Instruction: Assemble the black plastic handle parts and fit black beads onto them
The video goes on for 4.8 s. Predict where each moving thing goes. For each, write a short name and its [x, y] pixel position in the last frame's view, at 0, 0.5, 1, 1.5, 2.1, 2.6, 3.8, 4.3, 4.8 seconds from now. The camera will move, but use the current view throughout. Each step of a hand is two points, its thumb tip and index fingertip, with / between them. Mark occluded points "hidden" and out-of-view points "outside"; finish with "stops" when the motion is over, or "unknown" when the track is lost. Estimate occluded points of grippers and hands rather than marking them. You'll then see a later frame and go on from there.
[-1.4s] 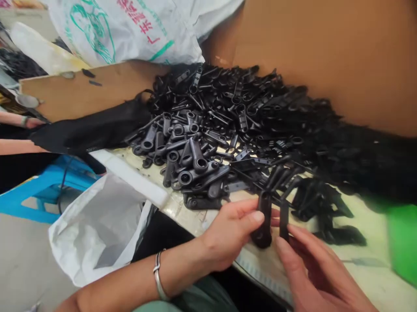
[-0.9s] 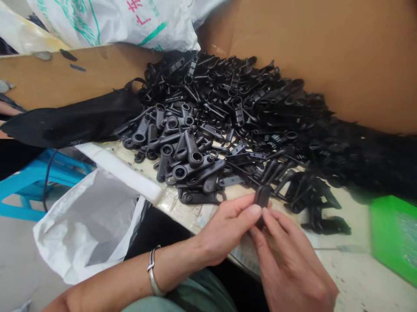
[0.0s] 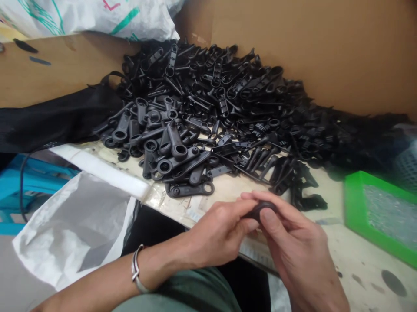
black plastic handle body with ring: [259, 211] [260, 218] [249, 197] [274, 221] [259, 216] [256, 220] [261, 213] [262, 223] [263, 221]
black plastic handle cover: [261, 210] [263, 217] [250, 191] [276, 220] [261, 215] [258, 218] [263, 211] [264, 221] [265, 220]
left hand: [260, 222]/[270, 226] [259, 229]/[268, 231] [267, 195]/[273, 188] [262, 223]/[269, 215] [253, 218]/[257, 220] [251, 222]/[263, 218] [262, 219]/[259, 242] [249, 232]/[278, 227] [254, 233]/[265, 238]
right hand: [259, 209]/[254, 192] [257, 214]/[254, 200] [278, 200]/[273, 185] [276, 224]/[275, 215] [254, 213]/[255, 210] [253, 217]/[253, 216] [280, 203]/[255, 201] [253, 217]/[258, 215] [251, 219]/[254, 217]

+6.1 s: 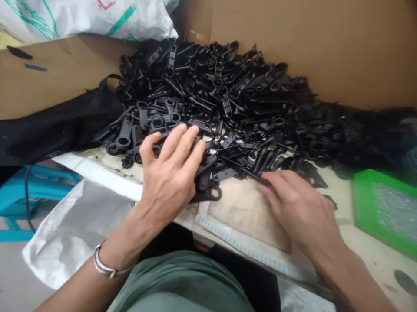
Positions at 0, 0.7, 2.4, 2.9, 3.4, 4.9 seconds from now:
black plastic handle body with ring: hidden hidden [317, 195] [285, 198] [252, 201] [275, 221]
black plastic handle cover: [259, 179] [282, 220] hidden hidden [286, 212] [278, 218]
left hand: [194, 161]/[210, 145] [229, 169]/[237, 162] [313, 191]/[299, 196] unknown
right hand: [267, 185]/[263, 179] [307, 237]/[297, 226] unknown

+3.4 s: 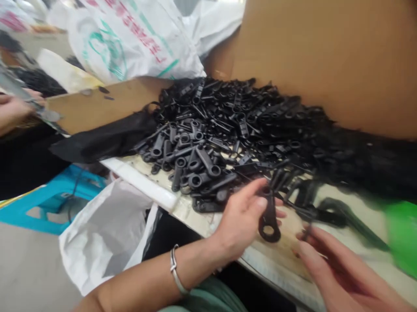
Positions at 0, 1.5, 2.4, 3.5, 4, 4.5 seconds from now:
black plastic handle body with ring: [269, 217] [295, 239] [282, 226] [193, 159] stops
black plastic handle cover: [307, 232] [298, 236] [285, 224] [196, 158] stops
black plastic handle body with ring: hidden hidden [326, 218] [294, 238] [231, 220] [246, 220]
left hand: [276, 196]/[265, 179] [313, 258]/[318, 255] [285, 243]/[292, 250] [269, 227]/[278, 203] [237, 225]/[246, 223] [254, 216]/[267, 216]
right hand: [302, 242]/[307, 227] [312, 231]/[299, 214] [283, 217]/[279, 211] [290, 236]/[295, 224] [255, 194]/[245, 194] [272, 228]/[267, 217]

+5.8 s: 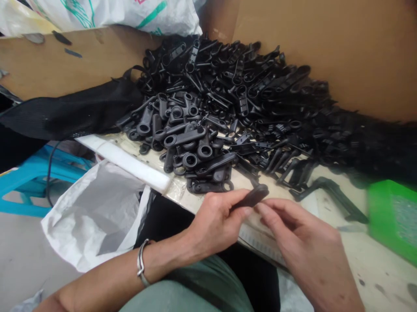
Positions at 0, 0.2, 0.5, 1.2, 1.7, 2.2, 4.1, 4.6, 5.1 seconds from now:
black plastic handle body with ring: [250, 199] [255, 204] [258, 206] [271, 199] [291, 225] [281, 214] hidden hidden hidden
black plastic handle cover: [253, 196] [258, 201] [260, 204] [270, 193] [292, 222] [283, 213] hidden hidden hidden
black plastic handle cover: [308, 190] [308, 190] [308, 190] [308, 190] [308, 190] [308, 190] hidden hidden [329, 211]
left hand: [254, 208]/[265, 207] [260, 218]/[272, 216] [265, 220]/[272, 218] [279, 195]/[287, 195] [275, 227]/[293, 222] [268, 220]/[282, 213] unknown
right hand: [259, 204]/[256, 205] [259, 197]/[256, 180] [258, 201]/[258, 186] [260, 212]/[269, 203] [278, 220]/[279, 210] [268, 212]/[270, 208] unknown

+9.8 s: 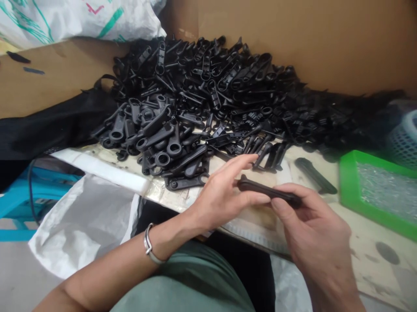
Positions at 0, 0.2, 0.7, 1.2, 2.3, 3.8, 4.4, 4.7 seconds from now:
black plastic handle body with ring: [269, 192] [267, 193] [262, 196] [251, 192] [263, 194] [263, 197] [259, 199] [255, 200]
black plastic handle cover: [271, 191] [268, 191] [263, 194] [252, 189] [265, 193] [265, 195] [261, 196] [257, 198]
left hand: [275, 200]/[263, 162] [274, 195]/[259, 165] [268, 190]/[266, 171] [274, 187]/[263, 172] [261, 204]/[277, 191] [258, 204]/[272, 196] [255, 205]/[273, 193] [253, 205]/[269, 191]
right hand: [272, 195]/[274, 187] [267, 197]/[271, 189] [262, 199]/[267, 193] [251, 197]/[257, 197] [271, 184]/[271, 179] [258, 198]/[263, 185] [258, 197]/[261, 188] [260, 197]/[260, 187]

